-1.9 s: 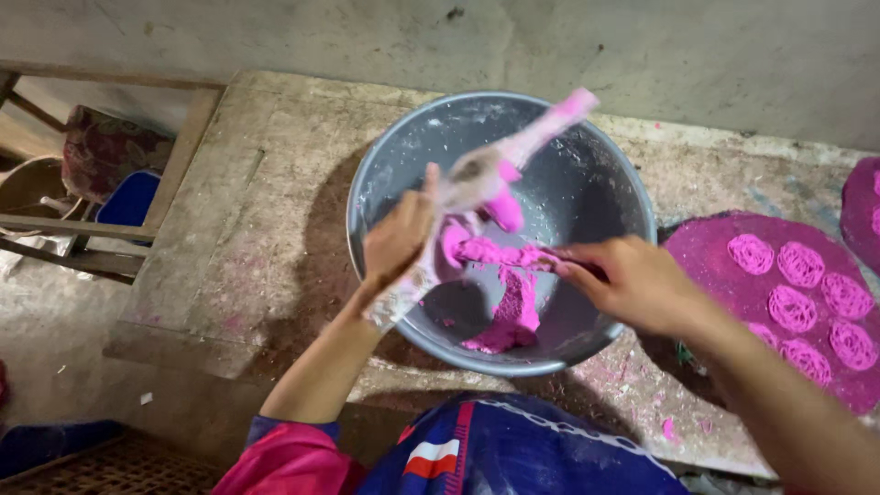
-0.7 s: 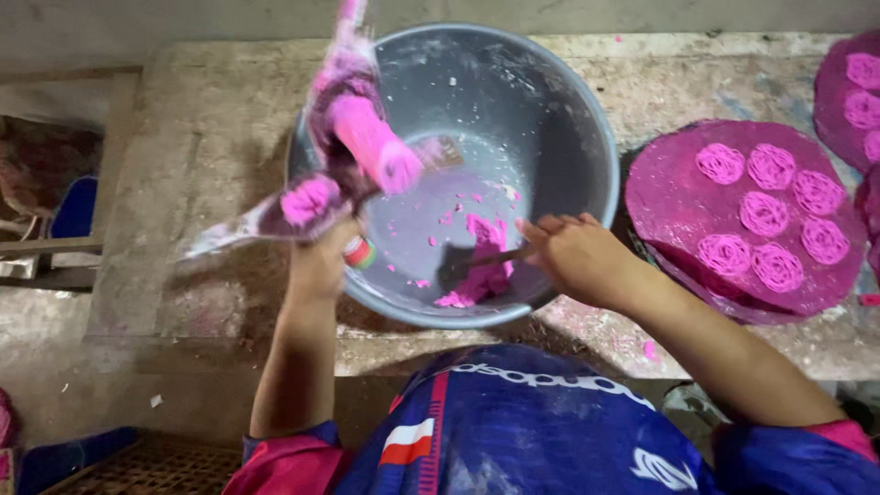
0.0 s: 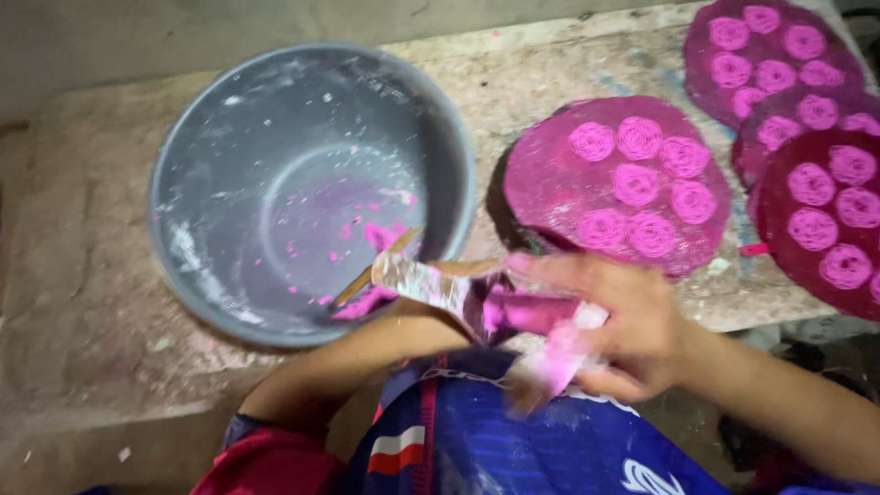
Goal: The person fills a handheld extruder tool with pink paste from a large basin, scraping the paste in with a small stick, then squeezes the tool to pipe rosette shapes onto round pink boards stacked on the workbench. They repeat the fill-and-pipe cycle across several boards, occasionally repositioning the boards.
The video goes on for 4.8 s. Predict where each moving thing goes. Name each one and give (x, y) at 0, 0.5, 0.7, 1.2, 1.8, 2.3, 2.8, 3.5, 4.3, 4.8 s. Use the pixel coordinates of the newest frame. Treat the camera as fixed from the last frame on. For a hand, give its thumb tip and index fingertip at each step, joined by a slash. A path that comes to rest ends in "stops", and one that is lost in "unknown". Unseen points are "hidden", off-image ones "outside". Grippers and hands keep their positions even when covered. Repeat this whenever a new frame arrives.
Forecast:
handheld wooden paste extruder: (502, 309) (651, 225) (700, 196) (644, 148) (630, 143) (629, 143) (690, 144) (678, 219) (735, 165) (764, 185)
round pink mesh with rosettes: (616, 190) (616, 190) (616, 190) (616, 190) (616, 190) (616, 190) (619, 187) (628, 196) (643, 196) (613, 200)
dark woven basket: (503, 217) (503, 217) (503, 217) (503, 217) (503, 217) (503, 217) (564, 237) (547, 280) (585, 271) (535, 281)
left hand: (510, 341)/(523, 297) (630, 255)/(648, 191) (592, 126)/(653, 48) (539, 78)/(558, 65) (524, 74)/(544, 75) (548, 97)/(572, 102) (514, 184)/(519, 165) (529, 254)/(506, 228) (569, 157)/(549, 150) (527, 226)/(520, 206)
right hand: (571, 353)/(552, 327) (725, 258)/(673, 263) (779, 232)/(692, 270) (716, 163)/(677, 204) (685, 154)/(676, 208) (685, 151)/(675, 186) (743, 180)/(696, 188) (741, 254)/(686, 253) (831, 190)/(742, 187) (854, 219)/(730, 228)

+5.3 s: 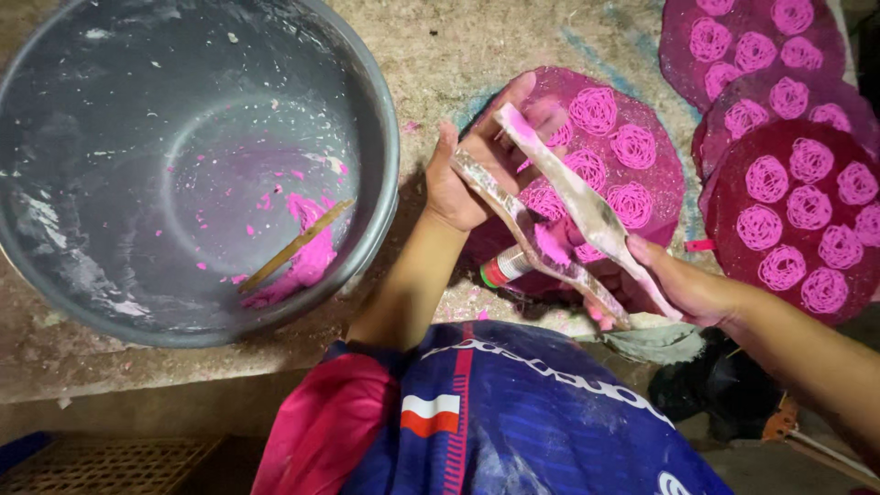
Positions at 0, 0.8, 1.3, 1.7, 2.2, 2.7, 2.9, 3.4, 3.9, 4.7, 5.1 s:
handheld wooden paste extruder: (564, 227) (526, 181) (528, 169) (547, 172) (588, 241) (577, 233) (562, 243) (575, 230) (608, 238) (416, 303) (396, 293)
dark woven basket: (483, 270) (499, 283) (499, 283) (490, 280) (511, 287) stops
left hand: (439, 135)/(519, 97) (412, 95)/(441, 103) (445, 98)/(487, 115) (457, 175)/(459, 156) (476, 126)/(508, 155) (467, 122)/(493, 160) (459, 133)/(483, 168) (515, 161)/(541, 189) (422, 273)/(433, 246) (356, 304)/(368, 288) (432, 266)/(443, 247)
right hand: (638, 229)/(582, 272) (578, 196)/(579, 235) (573, 197)/(583, 223) (592, 208)/(582, 213) (642, 268)/(637, 315) (625, 263)/(626, 281) (606, 267)/(614, 301) (614, 264)/(605, 269) (613, 302)/(599, 292) (446, 297)/(422, 337) (567, 292)/(553, 304)

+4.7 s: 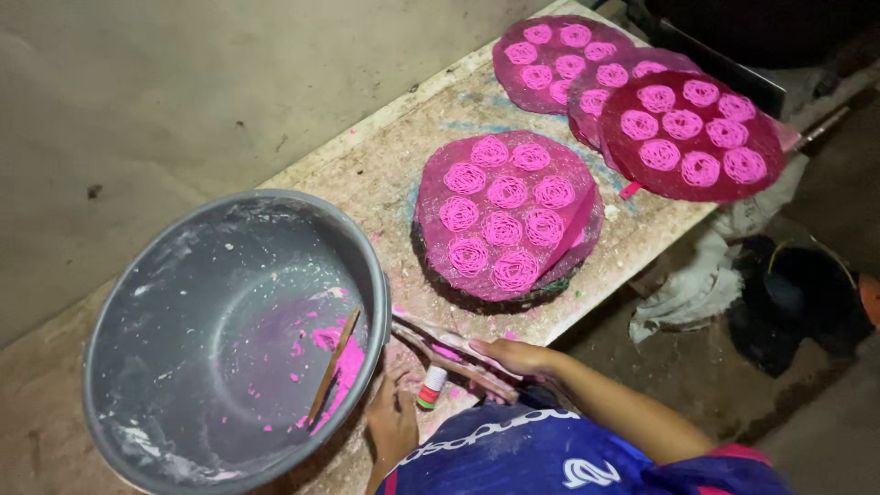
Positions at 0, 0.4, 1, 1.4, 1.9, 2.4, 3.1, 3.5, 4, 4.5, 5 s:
handheld wooden paste extruder: (451, 357) (431, 369) stops
small wooden stick: (333, 366) (333, 366) (333, 366) (333, 366) (333, 366) (333, 366) (333, 366) (333, 366) (340, 369) (255, 348) (509, 214)
large gray basin: (236, 341) (236, 341) (236, 341) (236, 341) (236, 341) (236, 341) (236, 341) (236, 341) (262, 321) (266, 339) (61, 418)
round pink mesh with rosettes: (506, 214) (506, 214) (502, 217) (540, 199) (645, 170) (645, 159) stops
left hand: (403, 385)/(407, 367) (441, 312)/(441, 294) (431, 198)/(418, 197) (472, 155)/(468, 157) (584, 116)/(575, 106) (488, 232)/(482, 222) (387, 466)/(380, 439) (239, 466)/(157, 490) (261, 463)/(212, 456) (278, 494)/(278, 473) outside
right hand: (472, 339)/(474, 386) (557, 276)/(556, 294) (580, 185)/(589, 172) (630, 154)/(628, 141) (747, 152)/(754, 137) (654, 198)/(651, 186) (453, 392)/(454, 336) (460, 376)/(468, 335) (363, 335)/(335, 321) (306, 349)/(284, 333) (524, 238)/(528, 222)

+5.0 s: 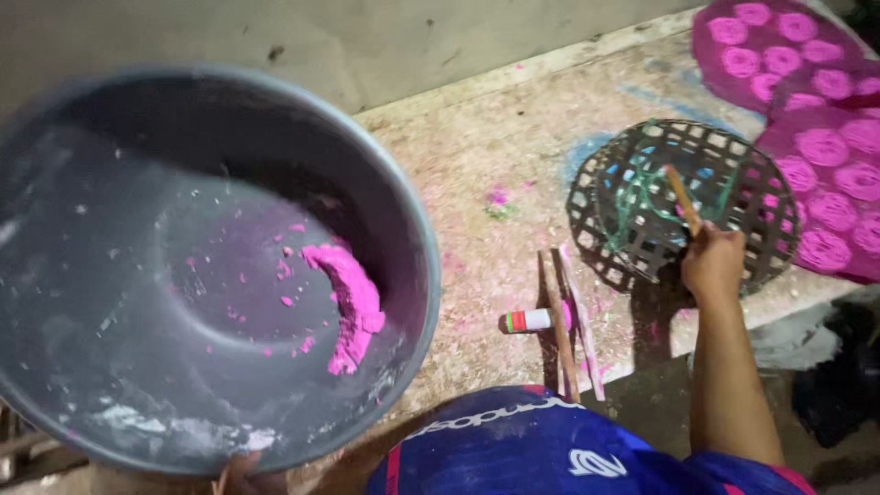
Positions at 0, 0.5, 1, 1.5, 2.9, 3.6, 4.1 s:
large gray basin: (213, 268) (385, 216) (390, 209) (420, 219) (398, 209) stops
lump of pink paste: (352, 302) (352, 302) (362, 318) (416, 319) (414, 319) (436, 317) (400, 317)
left hand: (236, 440)/(238, 407) (329, 372)/(296, 336) (329, 348)/(288, 322) (348, 339)/(310, 297) (337, 311)/(300, 269) (338, 313)/(301, 274) (338, 314)/(301, 278)
right hand: (694, 234)/(706, 217) (452, 259)/(443, 240) (418, 282)/(390, 268) (430, 280)/(422, 285) (407, 318)/(402, 318) (450, 294)/(471, 307) (431, 332)/(402, 313)

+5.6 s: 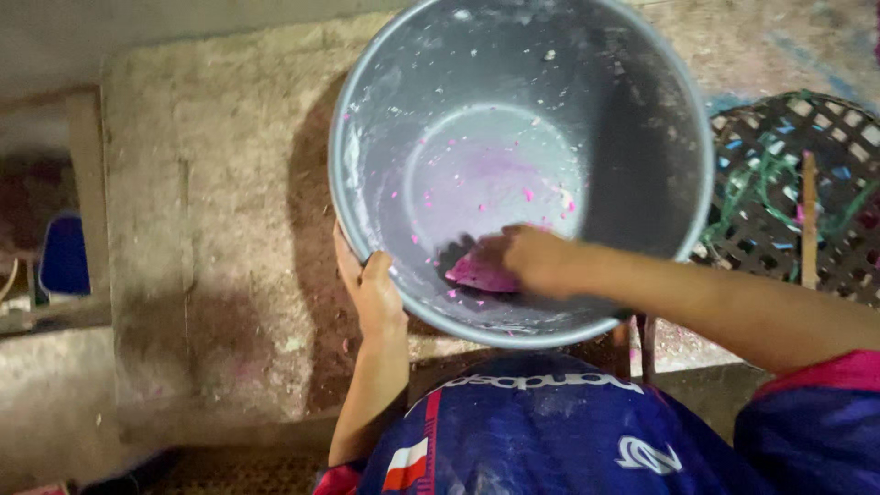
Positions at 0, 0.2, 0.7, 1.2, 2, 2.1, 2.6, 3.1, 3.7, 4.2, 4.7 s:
handheld wooden paste extruder: (635, 344) (635, 344) (635, 344) (635, 344) (635, 344) (635, 344) (635, 344) (635, 344) (635, 344) (655, 319) (724, 369)
large gray basin: (521, 162) (518, 160) (508, 175) stops
round pink mesh sheet: hidden hidden hidden hidden hidden hidden hidden hidden (254, 267) (254, 267) (262, 245)
lump of pink paste: (481, 271) (483, 270) (499, 274) stops
left hand: (386, 252)/(350, 205) (381, 248)/(340, 207) (371, 245)/(324, 190) (494, 196)/(478, 142) (548, 259)/(533, 215) (540, 290)/(530, 246) (515, 400)/(510, 349) (521, 397)/(527, 349) (506, 392)/(515, 345) (353, 311)/(315, 278) (304, 264)/(271, 247)
right hand: (516, 272)/(488, 262) (516, 270)/(487, 258) (705, 241)/(708, 213) (734, 320)/(763, 306) (730, 306)/(747, 297) (723, 306)/(741, 294) (712, 310)/(725, 292) (708, 310)/(727, 292) (724, 311)/(732, 295) (676, 316)/(653, 318) (691, 416)/(682, 380)

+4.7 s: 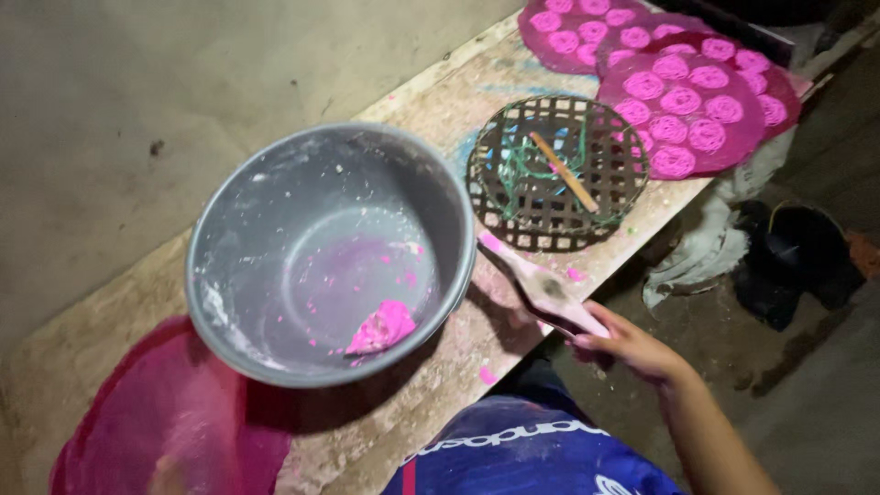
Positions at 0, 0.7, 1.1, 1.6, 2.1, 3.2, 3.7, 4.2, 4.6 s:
handheld wooden paste extruder: (543, 289) (569, 140) (620, 92) (828, 111) (723, 77) (625, 116) (596, 127) (576, 126) (580, 122)
small wooden stick: (564, 172) (534, 154) (592, 105) (721, 123) (610, 146) hidden (411, 267) stops
round pink mesh sheet: (179, 419) (430, 96) (491, 2) (552, 134) (589, 96) stops
left hand: (230, 418)/(196, 423) (476, 140)/(475, 105) (506, 46)/(511, 4) (614, 178)/(615, 168) (607, 176)/(584, 145) (442, 209)/(410, 189) (480, 133)/(498, 143) (457, 144)/(480, 155) (458, 141)/(484, 152)
right hand: (574, 339)/(561, 320) (578, 191)/(591, 171) (601, 154)/(611, 135) (745, 172)/(751, 166) (654, 175)/(658, 164) (658, 169)/(643, 189) (620, 138)/(639, 175) (600, 136)/(607, 149) (602, 132)/(613, 145)

